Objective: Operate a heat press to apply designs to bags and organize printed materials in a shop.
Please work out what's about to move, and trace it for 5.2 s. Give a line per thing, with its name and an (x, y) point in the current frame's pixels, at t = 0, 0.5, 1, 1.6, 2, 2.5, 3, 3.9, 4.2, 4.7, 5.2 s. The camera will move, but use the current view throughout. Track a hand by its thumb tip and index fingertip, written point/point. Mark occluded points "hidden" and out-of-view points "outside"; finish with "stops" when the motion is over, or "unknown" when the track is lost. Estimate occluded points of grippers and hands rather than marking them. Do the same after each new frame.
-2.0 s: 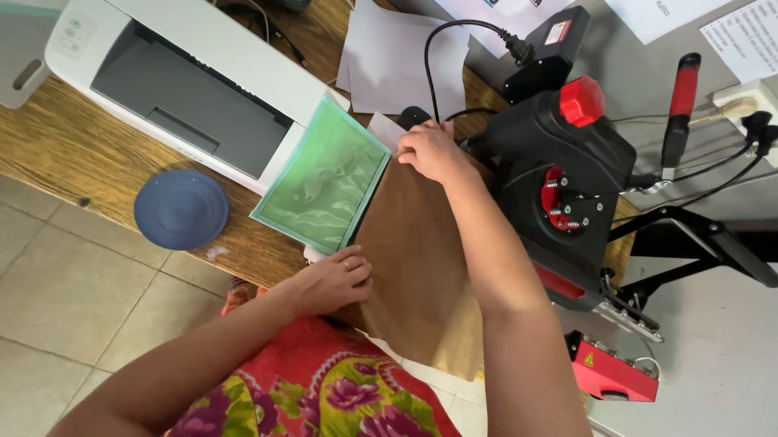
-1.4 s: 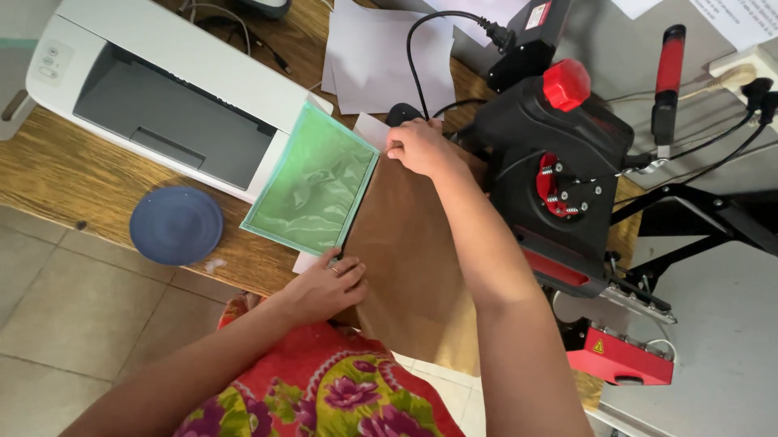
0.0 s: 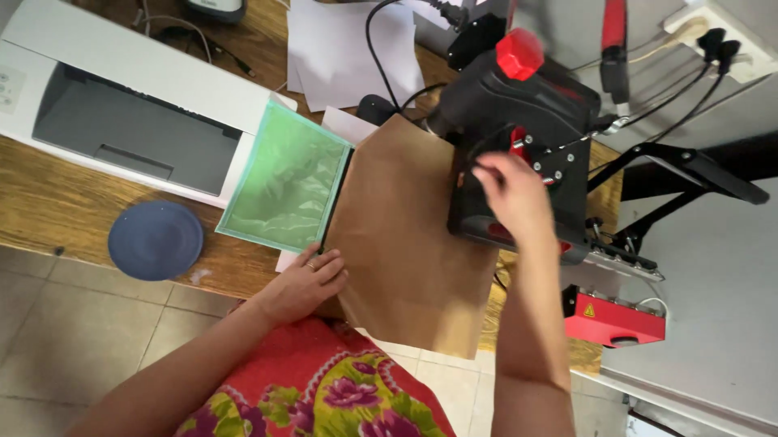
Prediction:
black and red swing-away heat press: (530, 158) (531, 173) (505, 215) (471, 223) (467, 224) (458, 221) (450, 222) (452, 216) (447, 220) (449, 219) (441, 223)
brown protective sheet: (401, 243) (411, 256) (370, 266) (350, 317) (391, 335) stops
plain green bag with mint trim: (287, 177) (287, 177) (287, 177) (287, 177) (287, 177) (287, 177) (287, 177) (287, 177) (293, 181) (292, 179) (271, 186)
left hand: (333, 286)/(349, 275) (334, 302)/(350, 275) (332, 292)/(348, 273) (325, 301)/(328, 282) (328, 299)/(315, 294) (316, 317)/(306, 302) (369, 262)/(357, 216) (316, 207)/(296, 166) (272, 185)/(253, 144) (290, 196)/(289, 166) (367, 267)/(358, 217)
right hand: (473, 173)/(477, 163) (494, 231)/(514, 220) (430, 221)/(437, 190) (384, 188)/(399, 158) (375, 186)/(396, 157) (371, 174)/(393, 148) (520, 262)/(547, 253) (522, 270)/(548, 259) (522, 271)/(540, 252) stops

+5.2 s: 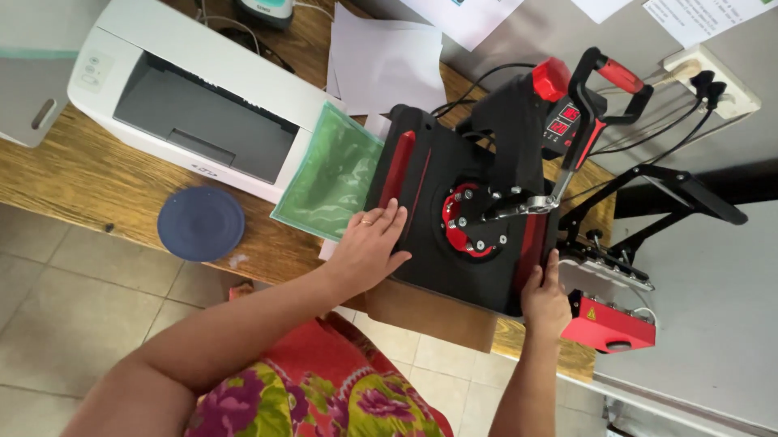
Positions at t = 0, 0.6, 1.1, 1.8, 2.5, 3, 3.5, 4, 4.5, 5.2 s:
left hand: (409, 255)/(406, 209) (414, 260)/(414, 216) (311, 180)/(302, 138) (288, 165)/(300, 145) (280, 192)/(282, 158) (387, 303)/(408, 265) (377, 263)/(398, 246) (375, 286)/(394, 270) (334, 260)/(329, 245) (333, 265)/(339, 256)
right hand: (537, 269)/(555, 253) (542, 268)/(559, 251) (537, 269)/(554, 253) (533, 269)/(551, 254) (375, 314)/(396, 289) (379, 309)/(380, 305) (362, 299)/(361, 289) (358, 306)/(346, 304) (347, 311)/(345, 305) (440, 328)/(441, 315)

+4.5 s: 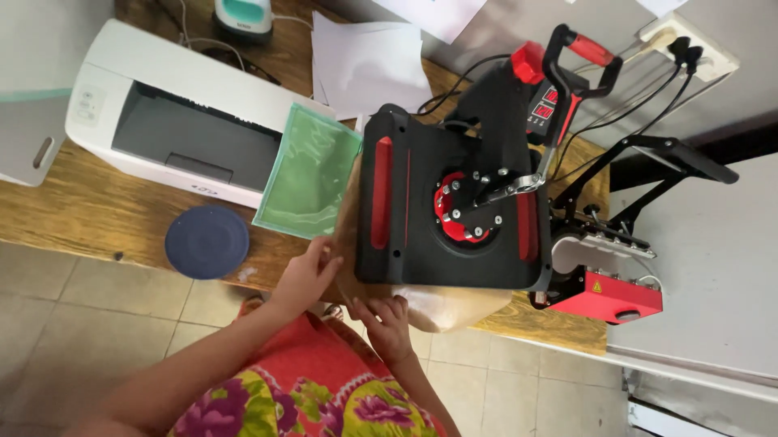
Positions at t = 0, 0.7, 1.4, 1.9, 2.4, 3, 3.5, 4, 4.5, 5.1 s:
brown protective sheet: (425, 306) (428, 305) (420, 304) (412, 302) (408, 301) (414, 303) (415, 299) (424, 299) (411, 299) (411, 299)
left hand: (339, 260)/(333, 246) (338, 265)/(344, 256) (304, 193)/(292, 167) (275, 172)/(282, 149) (303, 218)/(299, 201) (345, 281)/(336, 273) (338, 281)/(321, 281) (350, 282)/(330, 283) (324, 272)/(308, 274) (394, 249)/(395, 221)
right hand: (358, 308)/(355, 302) (450, 316)/(450, 304) (446, 315)/(444, 305) (444, 315)/(443, 299) (440, 318)/(438, 300) (453, 321)/(469, 301) (524, 273)/(545, 255) stops

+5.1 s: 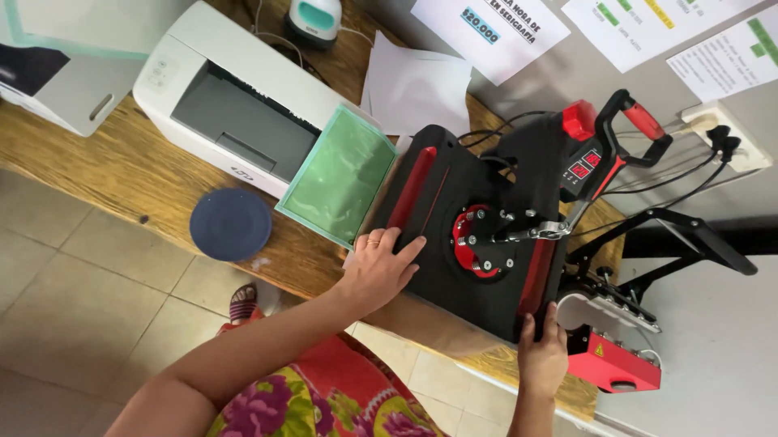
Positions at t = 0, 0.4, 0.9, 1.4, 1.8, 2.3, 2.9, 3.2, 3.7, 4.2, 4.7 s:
left hand: (415, 266)/(422, 238) (410, 258)/(420, 235) (408, 259)/(421, 228) (409, 259)/(419, 228) (408, 259)/(418, 228) (410, 262)/(419, 231) (304, 186)/(307, 171) (322, 196)/(328, 186) (360, 198)/(370, 186) (429, 242)/(428, 206) (414, 234)/(419, 199)
right hand: (528, 319)/(554, 304) (526, 318)/(553, 303) (585, 289)/(621, 276) (637, 97)/(637, 103) (701, 251)/(722, 234) (533, 366)/(566, 340) (543, 368)/(547, 340) (532, 366)/(538, 338) (492, 351)/(504, 326) (473, 335)/(490, 312) (512, 357)/(524, 333)

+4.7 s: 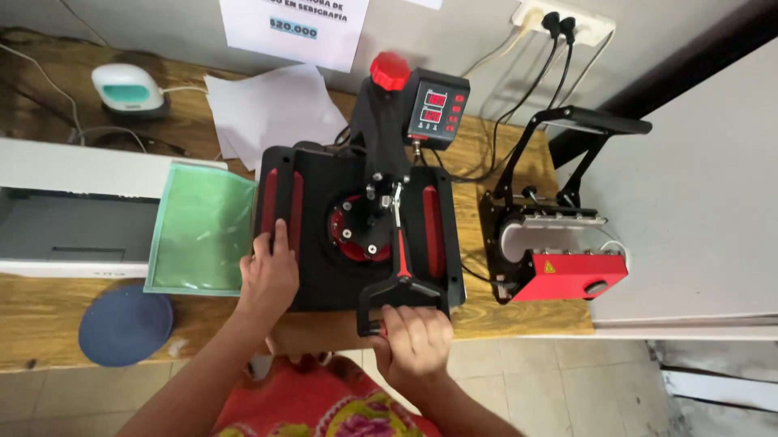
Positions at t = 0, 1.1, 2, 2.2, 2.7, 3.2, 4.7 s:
black and red swing-away heat press: (362, 228) (360, 225) (363, 224) (362, 225) (270, 166) stops
left hand: (293, 255)/(278, 222) (287, 248)/(276, 216) (293, 255)/(279, 220) (293, 254)/(280, 220) (292, 248)/(282, 218) (291, 250)/(282, 219) outside
right hand: (372, 339)/(386, 308) (364, 48)/(393, 53) (342, 320)/(371, 313) (339, 307)/(363, 299) (447, 161)/(446, 153) (445, 145)/(454, 122) outside

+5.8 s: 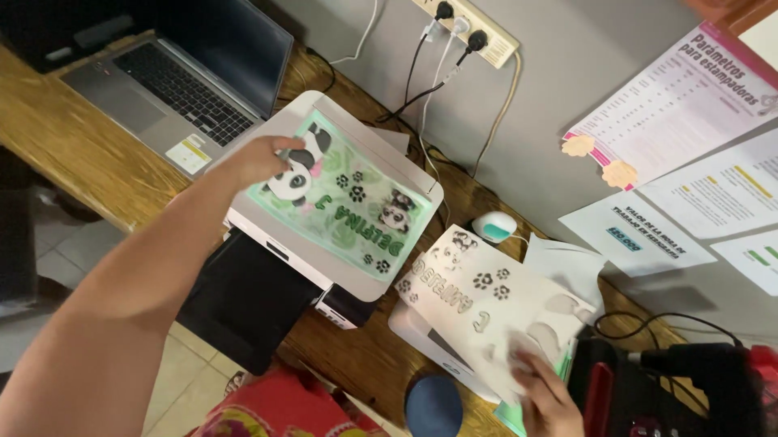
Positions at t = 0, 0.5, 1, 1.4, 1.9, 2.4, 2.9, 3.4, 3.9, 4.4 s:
green panda-print bag: (346, 198) (339, 186) (339, 186) (339, 186) (323, 202) (126, 354) outside outside hidden hidden
white panda transfer paper: (492, 303) (420, 295) (341, 286) (243, 348) (239, 422) outside outside hidden hidden hidden
left hand: (285, 170)/(306, 146) (321, 199)/(324, 185) (323, 304)/(326, 260) (230, 337)/(213, 355) (219, 409)/(227, 409) outside outside outside unknown

